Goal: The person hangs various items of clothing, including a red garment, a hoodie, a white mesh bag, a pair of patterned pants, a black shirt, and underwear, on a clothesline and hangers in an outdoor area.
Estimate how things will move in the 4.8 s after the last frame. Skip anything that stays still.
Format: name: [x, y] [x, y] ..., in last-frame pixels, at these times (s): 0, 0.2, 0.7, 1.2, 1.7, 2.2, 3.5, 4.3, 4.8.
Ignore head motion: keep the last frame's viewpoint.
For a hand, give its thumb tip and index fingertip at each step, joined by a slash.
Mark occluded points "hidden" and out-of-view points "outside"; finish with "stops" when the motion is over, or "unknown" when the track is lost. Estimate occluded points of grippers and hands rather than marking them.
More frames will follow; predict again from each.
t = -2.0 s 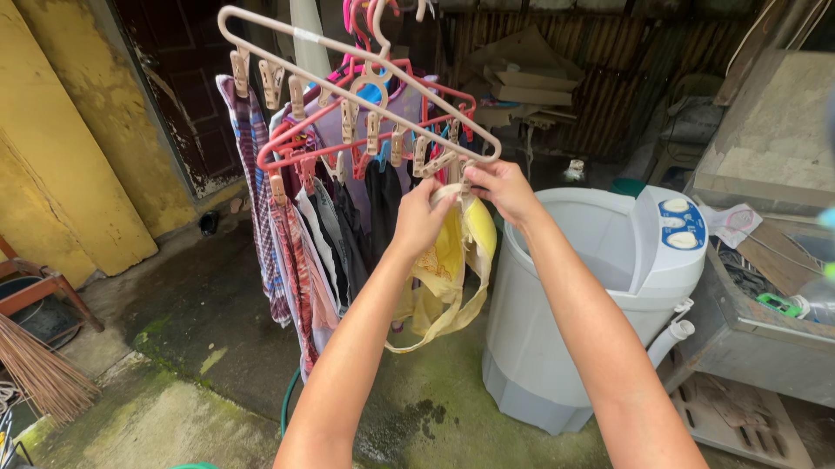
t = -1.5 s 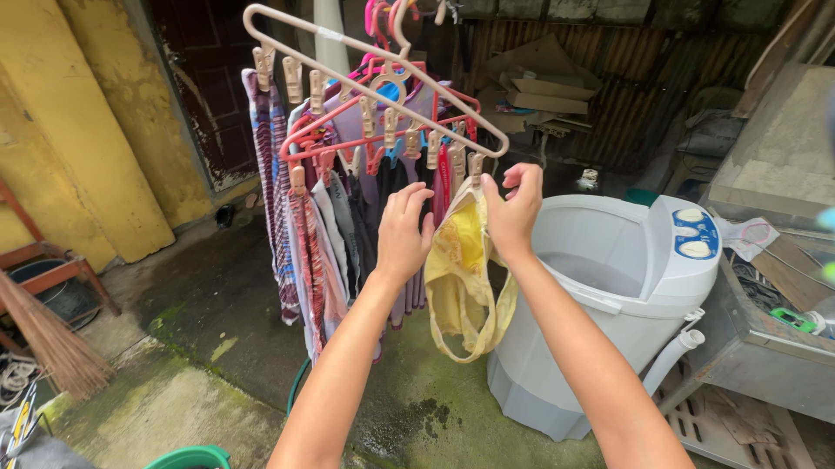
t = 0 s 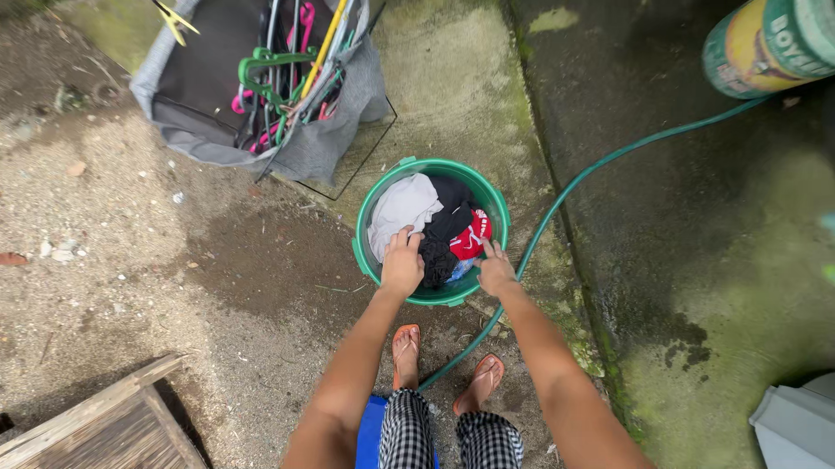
red underwear with white lettering: [471, 236] [471, 236] [475, 251] [491, 245] [525, 252] [501, 278] outside outside outside
light gray hanger: [329, 65] [329, 65] [329, 65] [329, 65] [329, 65] [329, 65] [329, 65] [329, 65] outside
left hand: [416, 261]/[421, 238] [423, 263]/[427, 243] [459, 281]/[457, 242] [472, 261]/[462, 248] [507, 311]/[487, 291] [386, 278]/[402, 270] outside outside outside
right hand: [480, 277]/[475, 263] [471, 264]/[474, 262] [482, 247]/[480, 239] [549, 221]/[557, 202] [548, 256]/[522, 221] [610, 254]/[607, 227] outside [346, 37]/[350, 19] outside

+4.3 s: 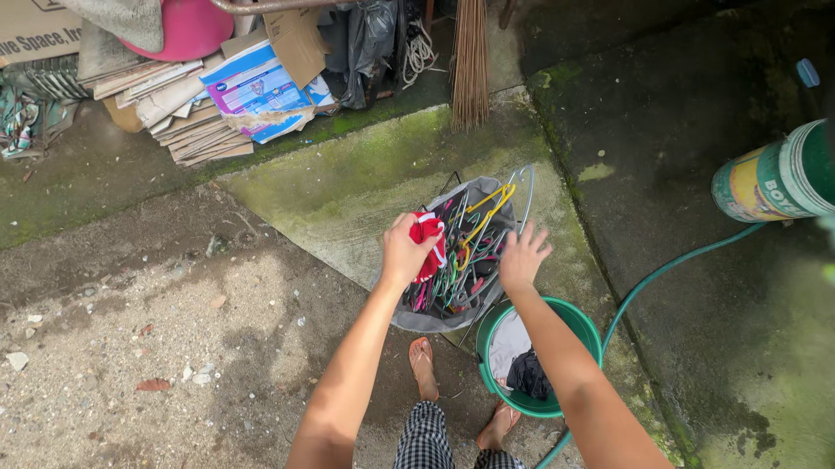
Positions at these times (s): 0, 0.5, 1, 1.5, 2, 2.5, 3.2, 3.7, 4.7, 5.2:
red underwear with white lettering: [429, 245] [460, 233] [750, 359] outside outside outside outside outside outside outside
light gray hanger: [511, 208] [584, 185] [787, 399] outside outside outside outside outside outside outside
left hand: [437, 237]/[424, 224] [475, 217]/[460, 204] [793, 360]/[782, 332] outside outside outside outside outside outside outside
right hand: [514, 251]/[516, 239] [602, 194]/[592, 197] [828, 367]/[789, 358] outside outside outside outside outside outside outside

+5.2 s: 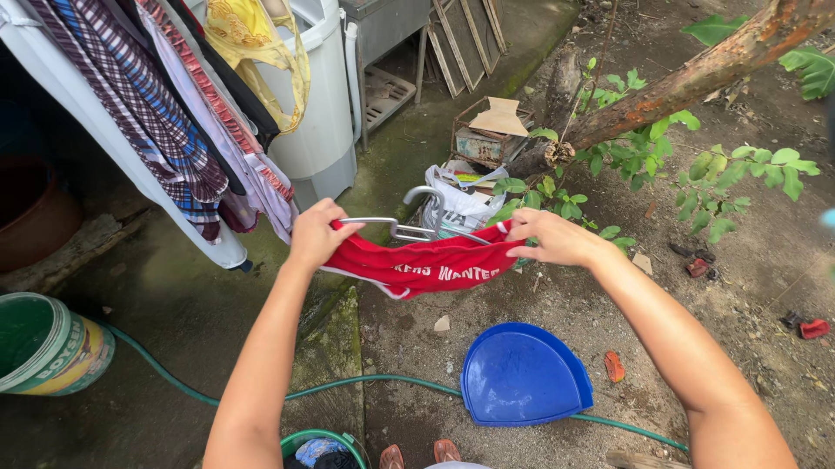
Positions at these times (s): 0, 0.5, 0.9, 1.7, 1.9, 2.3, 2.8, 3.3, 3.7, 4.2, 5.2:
red underwear with white lettering: [420, 267] [416, 274] [387, 261] [388, 279] [363, 281] [312, 347] outside outside outside outside outside
light gray hanger: [420, 231] [420, 228] [399, 237] [375, 244] [356, 246] [292, 312] outside outside outside outside outside
left hand: [360, 226]/[345, 222] [352, 228]/[337, 227] [307, 233]/[315, 221] [331, 258]/[326, 255] [310, 263]/[303, 259] [242, 345]/[236, 339] outside outside outside outside outside
right hand: [509, 261]/[507, 248] [475, 239]/[468, 237] [453, 235]/[449, 228] [433, 216]/[436, 206] [430, 232]/[420, 212] [365, 272]/[346, 269] [198, 429]/[204, 429] outside outside outside outside

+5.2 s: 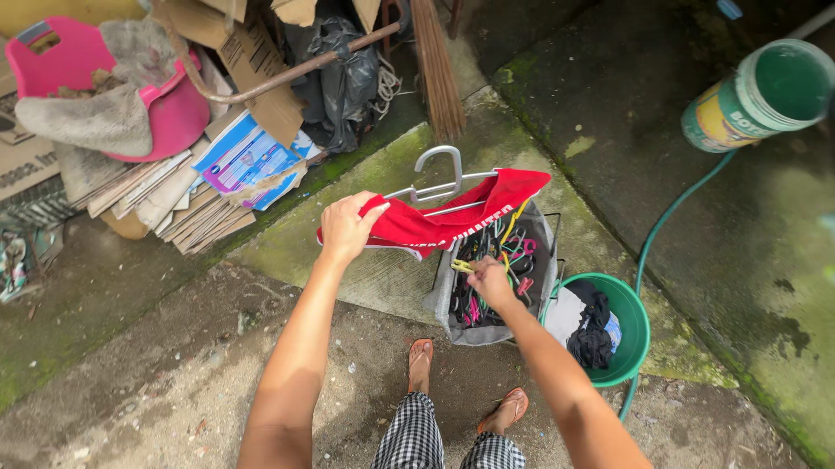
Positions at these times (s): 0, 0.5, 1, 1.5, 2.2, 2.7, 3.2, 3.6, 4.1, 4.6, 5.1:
red underwear with white lettering: [437, 221] [474, 213] [471, 209] [462, 196] [476, 207] [481, 210] [526, 232] [623, 267] outside outside outside
light gray hanger: [438, 193] [470, 183] [458, 178] [448, 189] [471, 194] [493, 194] [604, 196] [701, 258] outside outside outside
yellow clothespin: [462, 266] [590, 179] [558, 149] [516, 150] [533, 166] [555, 175] [669, 210] [805, 292] outside outside outside
pink clothespin: hidden hidden hidden [523, 283] [517, 277] [547, 222] [523, 208] [615, 219] outside outside outside
left hand: [384, 204]/[376, 200] [406, 192]/[398, 182] [402, 196]/[392, 187] [406, 209]/[398, 206] [429, 214]/[423, 210] [437, 218]/[443, 195] [502, 220]/[511, 160] [587, 237]/[626, 173] outside outside outside
right hand: [470, 272]/[469, 263] [609, 188]/[600, 168] [581, 194]/[606, 158] [525, 264]/[522, 259] [515, 274]/[522, 264] [548, 225]/[556, 220] [533, 217]/[527, 198] [617, 237]/[612, 221] outside outside outside

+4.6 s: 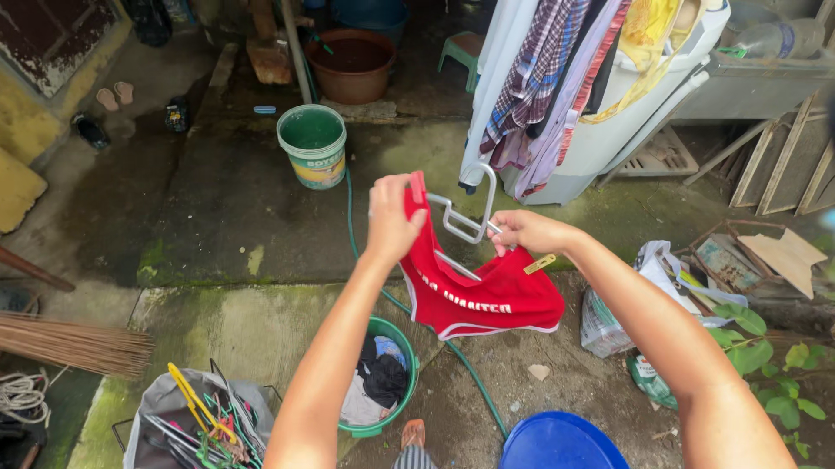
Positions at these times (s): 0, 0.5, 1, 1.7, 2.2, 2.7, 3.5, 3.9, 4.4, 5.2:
red underwear with white lettering: [480, 294] [501, 163] [466, 29] outside outside outside hidden hidden hidden hidden
light gray hanger: [465, 229] [482, 94] outside outside outside hidden hidden hidden hidden hidden
yellow clothespin: [539, 264] [523, 145] [498, 9] outside outside hidden hidden hidden hidden hidden
pink clothespin: [417, 188] [458, 62] outside outside outside hidden hidden hidden hidden hidden
black underwear: [385, 379] [385, 379] [385, 379] [385, 379] [385, 379] [385, 379] [385, 379] [390, 381] [366, 364] [267, 381]
left hand: [423, 213]/[409, 179] [518, 132]/[484, 103] [507, 36]/outside outside outside [434, 66]/[412, 24] [351, 375]/[337, 364] [363, 394]/[334, 389] [354, 392]/[348, 385] [251, 402]/[235, 391]
right hand: [493, 238]/[492, 237] [489, 114]/[488, 121] outside outside outside [442, 47]/[441, 25] [392, 370]/[381, 364] [401, 376]/[399, 359] [399, 347]/[399, 342] [268, 335]/[253, 332]

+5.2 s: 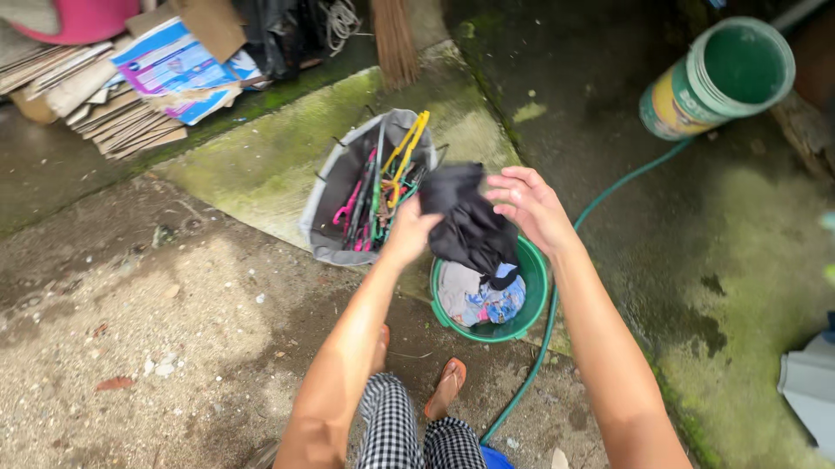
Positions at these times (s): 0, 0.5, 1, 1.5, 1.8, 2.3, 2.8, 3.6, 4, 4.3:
black underwear: [466, 219] [276, 132] [273, 156] [281, 149] [294, 144] [413, 143] [441, 123] [502, 219] [636, 301] [736, 335]
dark gray hanger: hidden hidden [381, 188] [369, 144] [461, 76] outside outside [638, 4] outside outside
left hand: [441, 216]/[443, 193] [275, 127]/[284, 121] [280, 153]/[289, 159] [288, 136]/[296, 150] [263, 111]/[295, 114] [357, 110]/[362, 74] [376, 66]/[354, 25] [617, 175]/[615, 166] [599, 205]/[620, 204] [656, 253]/[715, 211]
right hand: [516, 195]/[510, 177] [366, 214]/[365, 211] [370, 207]/[374, 208] [406, 133]/[399, 128] [513, 130]/[512, 125] [512, 135]/[532, 132] [622, 78]/[633, 72] [584, 192]/[630, 186] [730, 246]/[790, 261] outside

